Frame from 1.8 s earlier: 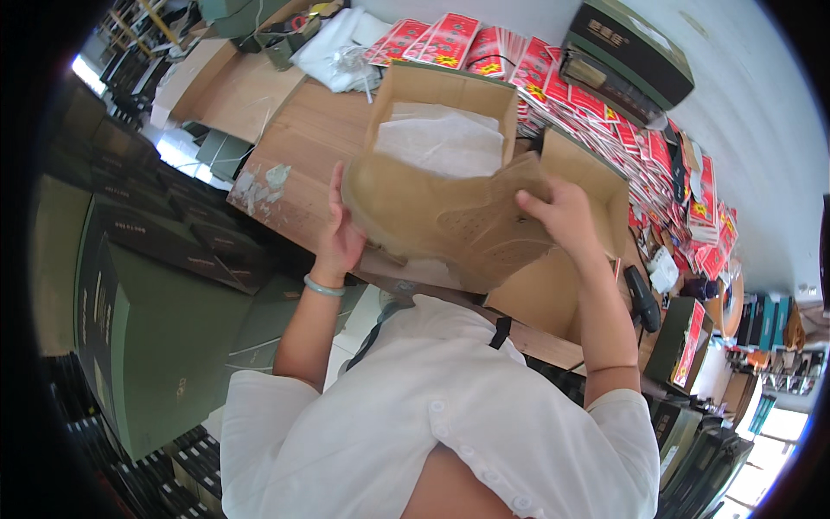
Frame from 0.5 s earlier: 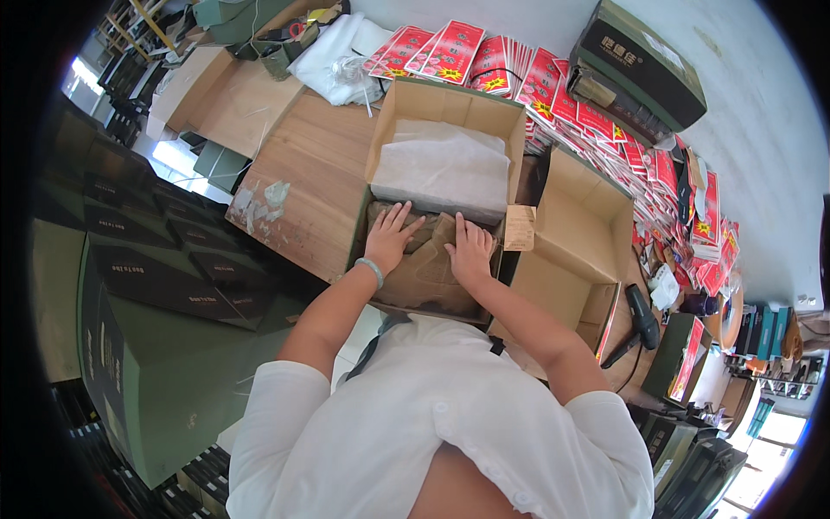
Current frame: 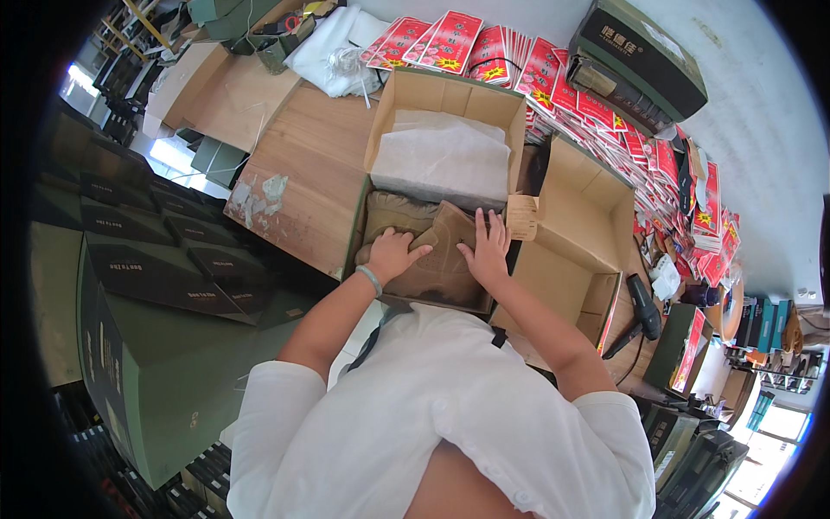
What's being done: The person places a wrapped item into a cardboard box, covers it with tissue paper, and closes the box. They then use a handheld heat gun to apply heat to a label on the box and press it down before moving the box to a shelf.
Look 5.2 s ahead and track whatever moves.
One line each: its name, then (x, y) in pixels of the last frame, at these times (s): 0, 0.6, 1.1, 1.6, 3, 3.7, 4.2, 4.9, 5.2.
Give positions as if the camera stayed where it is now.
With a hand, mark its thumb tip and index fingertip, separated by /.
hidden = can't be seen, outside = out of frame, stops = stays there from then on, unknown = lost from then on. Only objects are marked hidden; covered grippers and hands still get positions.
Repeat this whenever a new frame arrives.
white tissue paper sheet: (441, 158) (441, 158) (441, 158) (441, 158) (441, 158) (441, 158) (441, 158) (441, 158) (414, 160)
left hand: (430, 252)/(409, 244) (432, 248)/(414, 247) (418, 228)/(414, 198) (414, 219)/(401, 192) (447, 245)/(449, 214) (450, 246)/(452, 215) (451, 245)/(452, 215) (441, 281)/(442, 253) (398, 239)/(399, 224)
right hand: (461, 247)/(480, 213) (466, 245)/(486, 214) (454, 265)/(454, 238) (457, 278)/(446, 258) (510, 223)/(521, 219) (504, 226)/(512, 200) (494, 248)/(501, 224) (489, 132)/(491, 140) (467, 195)/(459, 187)

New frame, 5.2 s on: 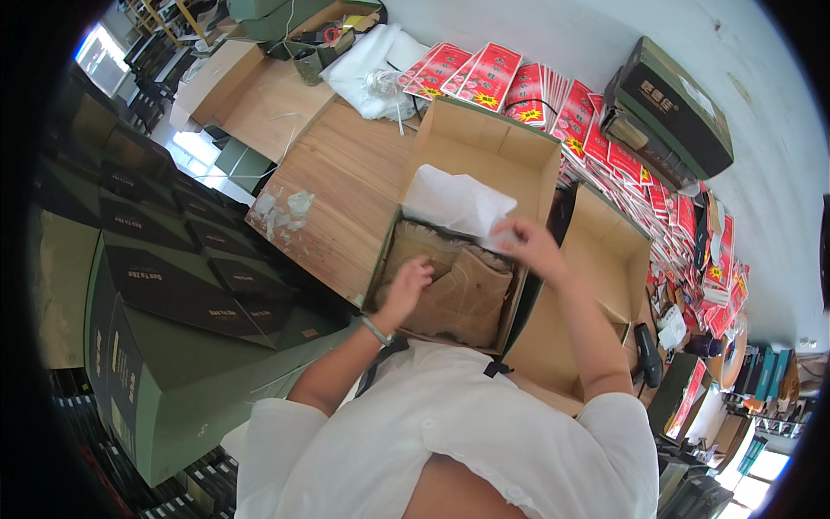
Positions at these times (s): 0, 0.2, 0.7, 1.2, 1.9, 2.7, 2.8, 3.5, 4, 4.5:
white tissue paper sheet: (458, 205) (459, 275) (447, 286) (448, 287) (448, 286) stops
left hand: (425, 272)/(427, 257) (377, 219)/(386, 222) (384, 286)/(378, 259) (403, 327)/(393, 321) (399, 322)/(386, 318) (365, 289)/(380, 289) (373, 294)/(383, 289) (400, 327)/(396, 320) (395, 322)/(388, 316) (397, 318)/(382, 310)
right hand: (501, 242)/(494, 232) (489, 342)/(475, 344) (505, 372)/(498, 371) (457, 353)/(467, 346) (463, 349)/(483, 350) (467, 337)/(467, 306) (469, 333)/(463, 304) (467, 339)/(459, 337) (473, 357)/(476, 344) (470, 365)/(492, 349)

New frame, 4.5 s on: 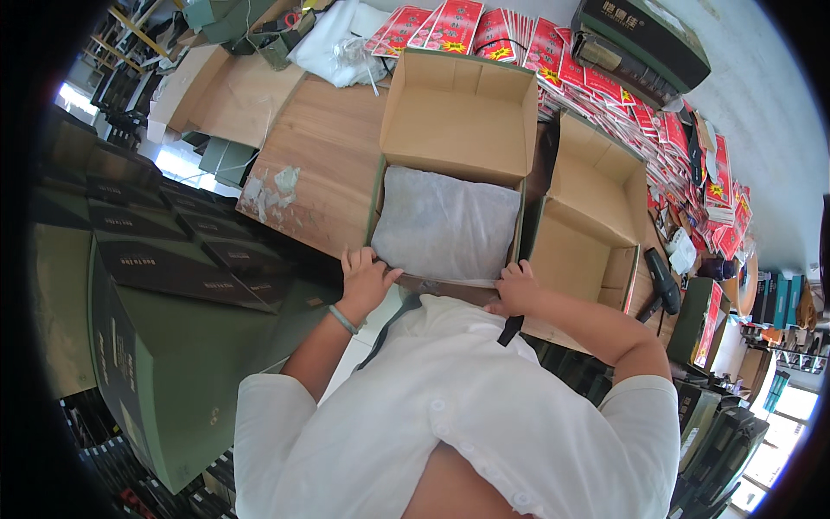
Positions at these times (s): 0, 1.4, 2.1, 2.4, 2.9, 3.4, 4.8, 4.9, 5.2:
green and black shoebox: (451, 170) (445, 218) (403, 167) (349, 150) (364, 155) stops
green and black shoebox with barcode label: (587, 223) (587, 223) (587, 223) (587, 223) (584, 230) (544, 214) (566, 207) (572, 213) (602, 245)
left hand: (398, 274)/(382, 269) (377, 235)/(372, 229) (329, 202)/(334, 205) (312, 214)/(328, 202) (506, 295)/(491, 279) (419, 242)/(417, 243) (530, 206)/(512, 163) (531, 214)/(520, 170) (556, 264)/(569, 214)
right hand: (482, 309)/(501, 290) (494, 252)/(527, 233) (395, 257)/(400, 206) (401, 242)/(404, 190) (630, 218)/(636, 223) (602, 246)/(613, 237) (628, 310)/(644, 315) (626, 310)/(640, 314) (631, 300)/(628, 302)

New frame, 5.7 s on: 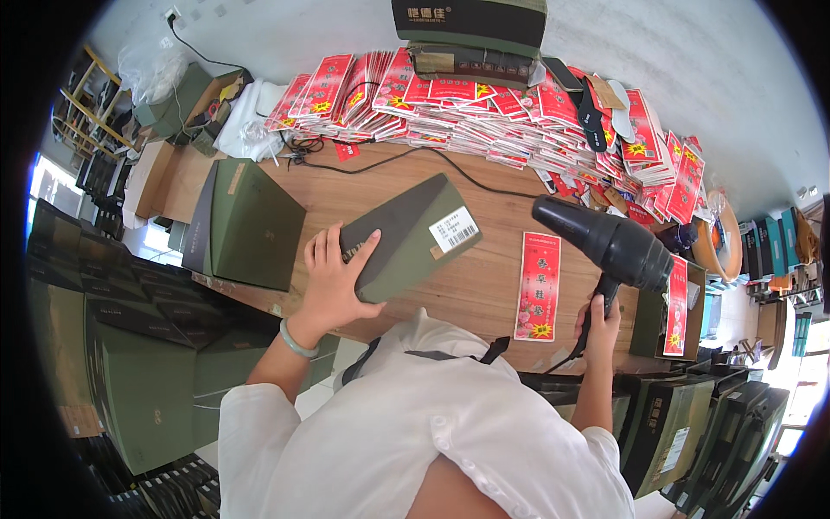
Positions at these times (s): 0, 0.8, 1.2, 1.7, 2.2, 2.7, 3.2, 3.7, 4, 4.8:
green and black shoebox with barcode label: (406, 239) (383, 231) (381, 232) (381, 225) stops
black hair dryer: (607, 249) (524, 267) (527, 256) (527, 265) (525, 275) (530, 257) (523, 250) (513, 245) (510, 260) (520, 265)
left hand: (376, 303)/(379, 235) (372, 291)/(370, 224) (374, 291)/(372, 226) (372, 288)/(369, 220) stops
right hand: (600, 292)/(592, 297) (505, 322)/(524, 308) (509, 314)/(528, 295) (514, 326)/(531, 309) (512, 334)/(534, 311) (519, 320)/(539, 302) (509, 308)/(533, 284) (502, 310)/(523, 286) (499, 319)/(517, 299) (507, 325)/(533, 298)

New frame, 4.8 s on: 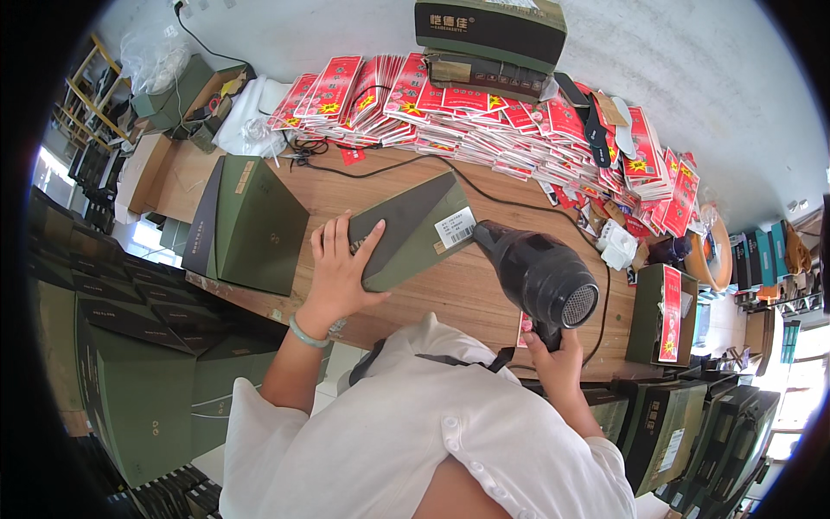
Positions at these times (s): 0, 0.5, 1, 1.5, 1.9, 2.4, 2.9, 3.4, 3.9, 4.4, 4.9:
green and black shoebox with barcode label: (406, 231) (406, 234) (409, 235) (408, 234) (407, 232) (407, 235) (407, 237) (406, 235) (405, 233) (406, 265) (405, 270)
black hair dryer: (539, 276) (542, 258) (540, 250) (527, 260) (533, 275) (547, 268) (540, 248) (543, 264) (563, 266) (617, 280) (612, 302)
left hand: (382, 295)/(383, 223) (382, 295)/(383, 223) (384, 297)/(385, 227) (384, 297)/(385, 227) (383, 295)/(386, 225) (383, 296)/(384, 225) (383, 299)/(385, 228) (382, 297)/(385, 226) (377, 294)/(380, 226) (371, 329)/(380, 262) (373, 332)/(381, 266)
right hand: (524, 333)/(547, 307) (532, 321)/(553, 295) (525, 309)/(549, 281) (518, 324)/(537, 298) (526, 335)/(543, 310) (532, 327)/(556, 301) (529, 312)/(551, 285) (529, 321)/(550, 294) (548, 323)/(562, 305) (613, 292)/(598, 302) (563, 276)/(571, 265)

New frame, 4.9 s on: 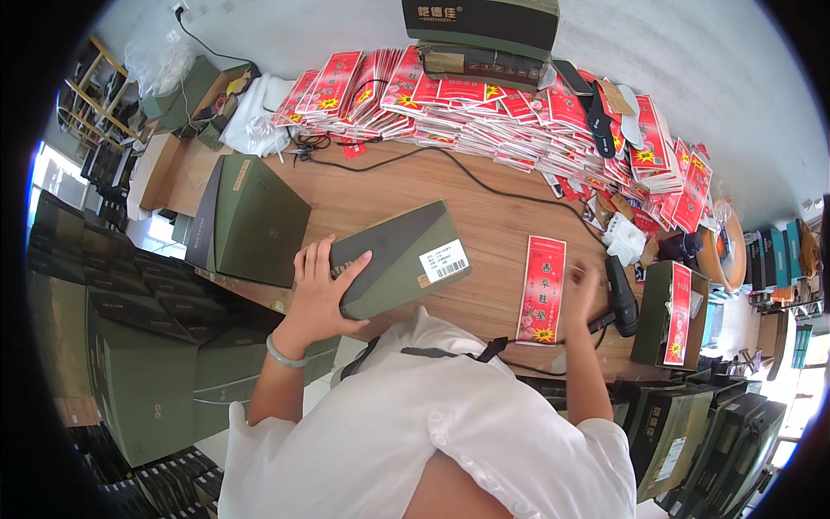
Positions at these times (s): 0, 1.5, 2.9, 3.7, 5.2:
right hand: (568, 272)/(577, 261) (474, 242)/(475, 239) (474, 248)/(475, 243) (475, 254)/(474, 245) (479, 252)/(470, 238)

